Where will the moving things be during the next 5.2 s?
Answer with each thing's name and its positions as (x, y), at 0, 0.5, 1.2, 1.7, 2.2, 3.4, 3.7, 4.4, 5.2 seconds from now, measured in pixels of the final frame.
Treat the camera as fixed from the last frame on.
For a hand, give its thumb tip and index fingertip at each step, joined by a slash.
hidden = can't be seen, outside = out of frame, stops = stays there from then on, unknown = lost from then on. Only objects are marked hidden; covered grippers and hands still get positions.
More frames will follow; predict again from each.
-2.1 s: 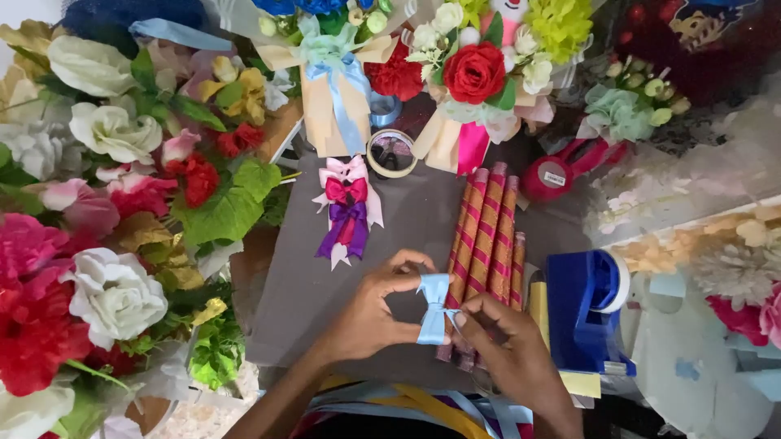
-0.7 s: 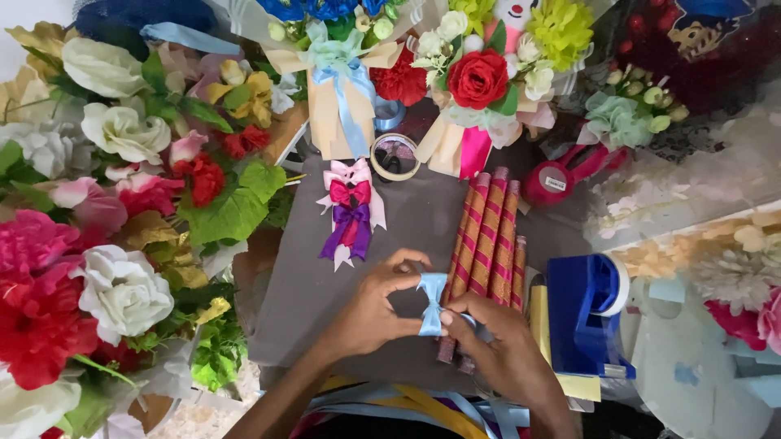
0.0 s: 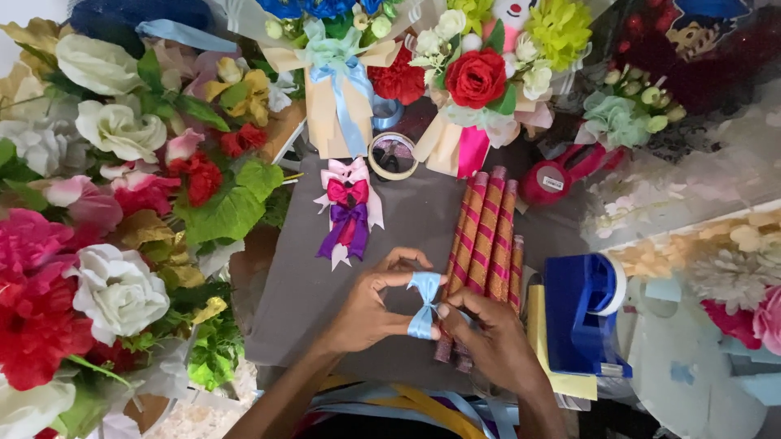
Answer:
light blue ribbon bow: (426, 305) (433, 309) (438, 305) (424, 302) (427, 297) (411, 274) (417, 280) (436, 285) (433, 289)
left hand: (437, 332)/(443, 282) (444, 329)/(446, 308) (446, 323)/(452, 301) (427, 314)/(428, 280) (428, 315)/(421, 294) (411, 275)/(416, 275) (418, 280)/(419, 271) (439, 301)/(436, 284) (432, 293)/(430, 283)
right hand: (443, 311)/(444, 329) (446, 303)/(447, 292) (447, 292)/(448, 287) (447, 295)/(446, 297) (473, 292)/(447, 292) (451, 302)/(450, 324) (447, 316)/(455, 340) (454, 293)/(453, 284) (442, 299)/(441, 295)

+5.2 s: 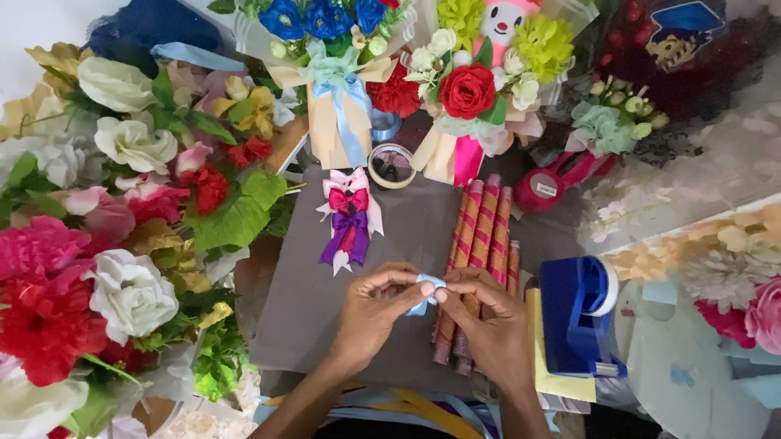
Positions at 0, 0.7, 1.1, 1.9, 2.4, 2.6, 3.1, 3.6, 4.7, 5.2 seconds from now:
light blue ribbon bow: (428, 288) (427, 291) (423, 293) (389, 276) (343, 241) (341, 233) (339, 232) (338, 232) (335, 233) (341, 237)
left hand: (427, 292)/(426, 282) (422, 309)/(412, 281) (420, 326)/(416, 319) (378, 289)/(382, 290) (333, 241)/(340, 224) (331, 228)/(336, 208) (351, 266)/(342, 279) (333, 258)/(330, 264) (340, 276)/(336, 265) (404, 436)/(414, 420)
right hand: (437, 296)/(436, 293) (443, 289)/(440, 283) (441, 284)/(438, 287) (409, 286)/(407, 281) (361, 270)/(357, 263) (364, 262)/(355, 253) (364, 257)/(358, 251) (368, 255)/(360, 249) (360, 253)/(360, 247) (412, 419)/(416, 421)

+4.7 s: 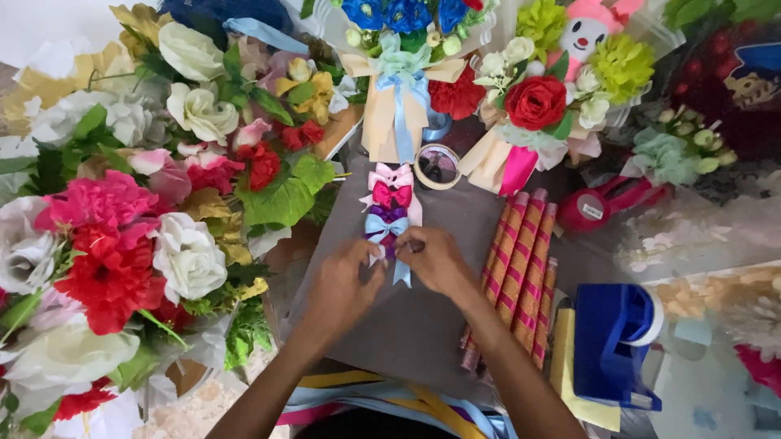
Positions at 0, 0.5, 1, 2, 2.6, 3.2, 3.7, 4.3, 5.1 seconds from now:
yellow ribbon: hidden (430, 402) (446, 394) (489, 373) (478, 344) (473, 345) (480, 327) (462, 315) (470, 334)
left hand: (381, 271)/(379, 259) (425, 438)/(435, 424) (418, 417)/(433, 404) (445, 413)/(446, 425) (466, 364)/(478, 376) (478, 353)/(484, 368) (475, 350)/(488, 366) (473, 289)/(490, 288) (476, 299)/(492, 292)
right hand: (399, 251)/(399, 244) (436, 422)/(438, 425) (442, 422)/(442, 418) (535, 352)/(542, 336) (504, 345)/(491, 316) (482, 343)/(473, 314) (499, 318)/(490, 293) (446, 329)/(453, 319) (479, 319)/(480, 307)

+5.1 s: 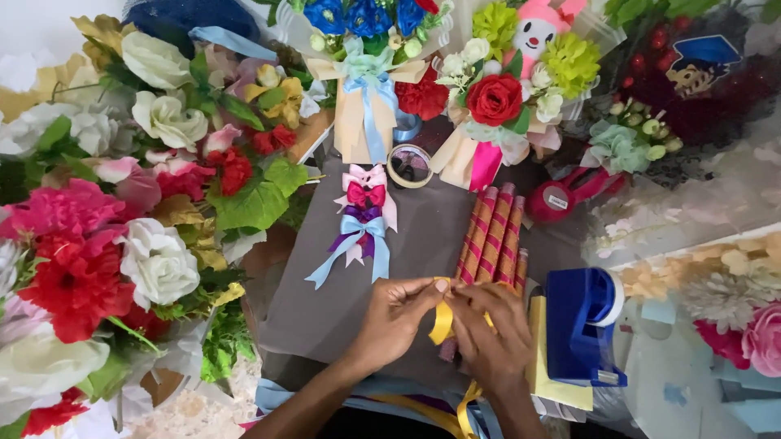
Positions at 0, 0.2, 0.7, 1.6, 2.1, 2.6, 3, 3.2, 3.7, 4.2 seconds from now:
yellow ribbon: (442, 320) (444, 315) (445, 312) (439, 314) (424, 294) (429, 309) (421, 298) (425, 305) (426, 307) (430, 290)
left hand: (445, 286)/(461, 279) (442, 289)/(454, 288) (434, 302)/(433, 327) (415, 323)/(416, 347) (406, 301)/(419, 325) (423, 301)/(452, 313) (425, 284)/(439, 265) (437, 285)/(440, 249) (438, 289)/(439, 244) (442, 314)/(443, 270)
right hand: (449, 305)/(449, 293) (453, 306)/(451, 293) (450, 304)/(449, 290) (474, 304)/(466, 308) (450, 310)/(441, 263) (412, 322)/(419, 292) (411, 334)/(405, 340) (417, 345)/(403, 350) (419, 360)/(407, 360) (494, 309)/(468, 326)

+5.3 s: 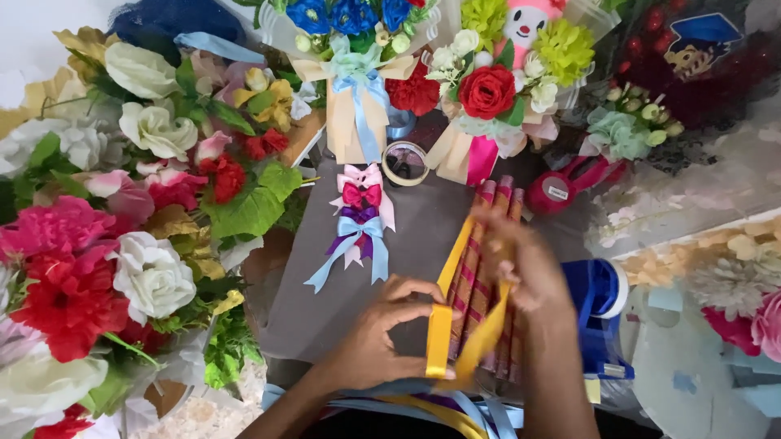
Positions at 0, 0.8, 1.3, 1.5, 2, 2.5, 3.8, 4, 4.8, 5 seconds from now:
yellow ribbon: (439, 338) (425, 299) (420, 292) (420, 294) (448, 314) (454, 329) (404, 292) (413, 298) (440, 320) (426, 311)
left hand: (447, 379)/(456, 322) (438, 328)/(441, 270) (434, 293)/(434, 241) (431, 292)/(432, 245) (441, 341)/(447, 305) (466, 371)/(466, 320) (416, 282)/(418, 237) (425, 293)/(426, 248) (440, 346)/(448, 304) (436, 337)/(444, 290)
right hand: (493, 217)/(470, 214) (416, 332)/(405, 334) (414, 368)/(408, 378) (420, 390)/(410, 389) (501, 248)/(477, 258) (467, 234)/(448, 248) (396, 375)/(389, 383) (410, 385)/(399, 393) (479, 285)/(466, 300) (510, 299)/(494, 323)

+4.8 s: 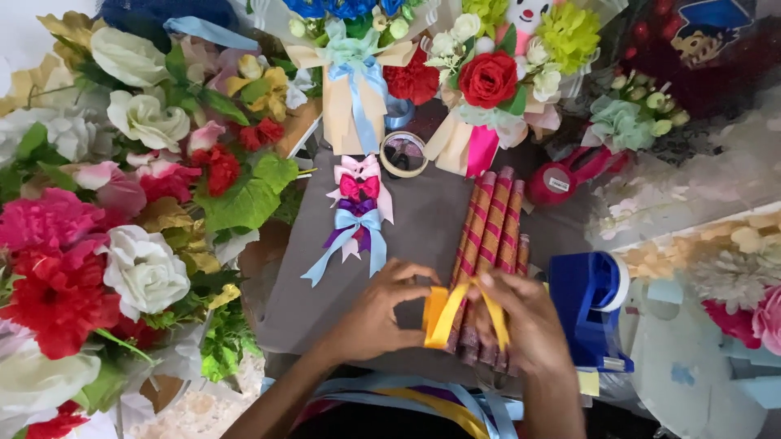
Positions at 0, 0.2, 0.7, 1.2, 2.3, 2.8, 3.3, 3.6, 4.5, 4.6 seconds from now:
yellow ribbon: (439, 315) (426, 305) (436, 331) (412, 293) (444, 315) (436, 299) (442, 303) (446, 287) (420, 281) (416, 283)
left hand: (439, 341)/(448, 299) (436, 332)/(444, 284) (443, 379)/(458, 319) (425, 319)/(432, 267) (433, 330)/(441, 284) (430, 290)/(454, 288) (417, 287)/(440, 279) (440, 313)/(453, 326) (432, 287)/(439, 261) (436, 285)/(437, 246)
right hand: (479, 279)/(466, 294) (511, 293)/(494, 317) (460, 295)/(443, 278) (498, 339)/(491, 304) (498, 296)/(494, 275) (434, 320)/(436, 289) (448, 321)/(436, 325) (463, 244)/(476, 279) (408, 322)/(402, 311) (405, 332)/(403, 330)

